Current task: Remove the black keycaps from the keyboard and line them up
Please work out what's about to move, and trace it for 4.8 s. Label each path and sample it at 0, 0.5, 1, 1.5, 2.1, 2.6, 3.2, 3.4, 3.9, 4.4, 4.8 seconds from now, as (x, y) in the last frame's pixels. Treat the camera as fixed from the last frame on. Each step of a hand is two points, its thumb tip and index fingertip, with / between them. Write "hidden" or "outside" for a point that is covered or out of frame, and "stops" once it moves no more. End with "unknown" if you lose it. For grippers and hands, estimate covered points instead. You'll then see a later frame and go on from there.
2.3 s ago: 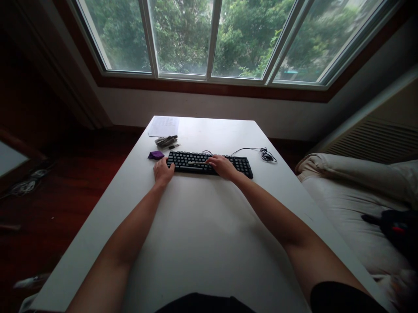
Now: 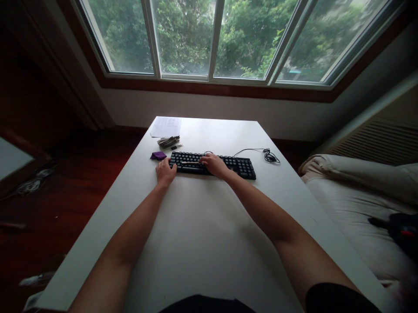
wooden toothbrush: (193, 163) (180, 162) (179, 165) (185, 166) (204, 167) (179, 166) (217, 169) (233, 171) (240, 169) (239, 172) (250, 172)
right hand: (204, 163)/(200, 163) (190, 163)/(185, 163) (190, 165)/(185, 165) (196, 167)/(192, 166) (217, 167)/(211, 167) (190, 168)/(185, 167) (231, 171)/(225, 170) (247, 174)/(240, 172) (254, 170)/(247, 168) (254, 173)/(248, 171) (264, 172)/(257, 171)

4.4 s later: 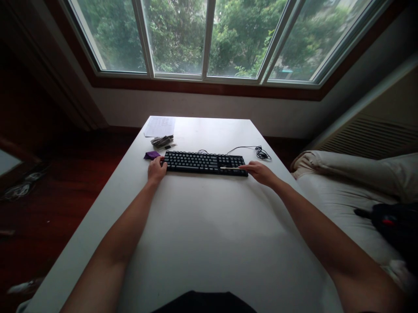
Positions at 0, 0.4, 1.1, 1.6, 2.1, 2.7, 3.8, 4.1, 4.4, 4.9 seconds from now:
wooden toothbrush: (232, 169) (243, 169) (247, 170) (240, 169) (258, 175) (255, 176) (222, 175) (230, 176) (218, 174) (202, 173)
right hand: (247, 169)/(241, 168) (255, 168)/(249, 168) (261, 171)/(255, 169) (254, 172)/(249, 170) (270, 177)/(266, 176) (265, 179)/(264, 177) (235, 179)/(237, 181) (242, 180)/(245, 180) (231, 178)/(233, 179) (214, 177)/(216, 177)

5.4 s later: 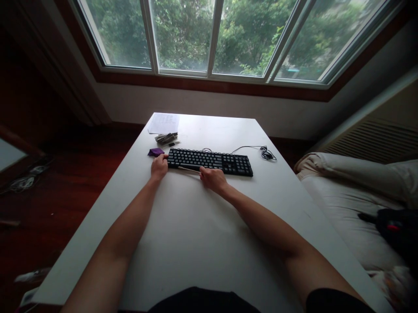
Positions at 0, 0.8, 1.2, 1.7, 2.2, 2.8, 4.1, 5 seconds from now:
wooden toothbrush: (190, 170) (178, 169) (201, 170) (256, 180) (274, 174) (264, 159) (223, 153) (188, 150)
right hand: (202, 174)/(203, 174) (190, 173)/(190, 172) (213, 175)/(214, 175) (268, 188)/(270, 189) (287, 184)/(286, 181) (271, 158)/(274, 163) (232, 152)/(232, 154) (193, 149)/(196, 150)

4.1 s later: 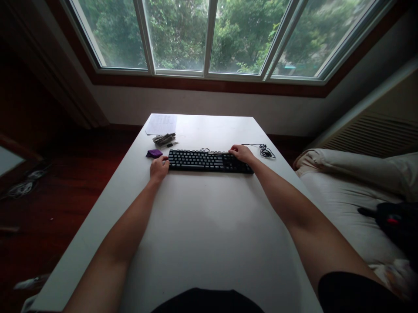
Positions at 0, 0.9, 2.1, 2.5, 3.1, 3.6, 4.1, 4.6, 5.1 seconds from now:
wooden toothbrush: (221, 152) (186, 150) (236, 154) (247, 151) (263, 147) (261, 153) (265, 168) (267, 162) (258, 151)
bundled black keyboard cable: (266, 152) (266, 152) (266, 152) (266, 152) (266, 152) (265, 164) (269, 186) (243, 194) (243, 194)
left hand: (167, 161)/(167, 158) (168, 160)/(168, 158) (168, 161)/(168, 158) (171, 161)/(170, 155) (197, 172)/(198, 157) (208, 173)/(213, 151) (208, 174)/(216, 153) (209, 174)/(216, 154) (207, 178)/(215, 157)
right hand: (229, 151)/(230, 153) (191, 149)/(194, 150) (245, 154)/(248, 157) unknown

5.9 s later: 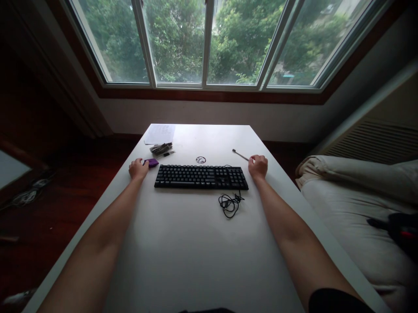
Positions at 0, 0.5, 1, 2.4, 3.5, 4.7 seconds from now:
purple cloth: (151, 163) (152, 162) (161, 162) (197, 170) (196, 173) (200, 173)
left hand: (148, 161)/(143, 159) (151, 164)/(150, 162) (156, 156)/(158, 159) (187, 172)/(187, 170) (190, 171)/(193, 163) (192, 173)/(194, 172)
right hand: (253, 159)/(251, 159) (253, 156)/(252, 157) (198, 171)/(196, 170) (204, 173)/(203, 169) (200, 175)/(200, 172) (197, 177)/(197, 172)

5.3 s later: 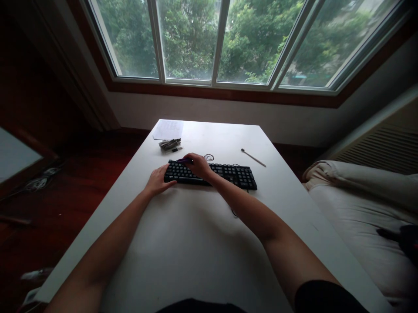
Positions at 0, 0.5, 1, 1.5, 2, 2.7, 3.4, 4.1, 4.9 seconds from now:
purple cloth: (185, 161) (170, 164) (181, 169) (170, 165) (193, 167) (169, 161) (191, 168) (177, 158) (204, 158)
right hand: (186, 164)/(184, 160) (171, 162)/(169, 162) (185, 165)/(176, 168) (173, 162)/(166, 164) (199, 164)/(191, 168) (171, 161)/(170, 160) (191, 171)/(188, 170) (178, 158)/(179, 156) (204, 159)/(205, 157)

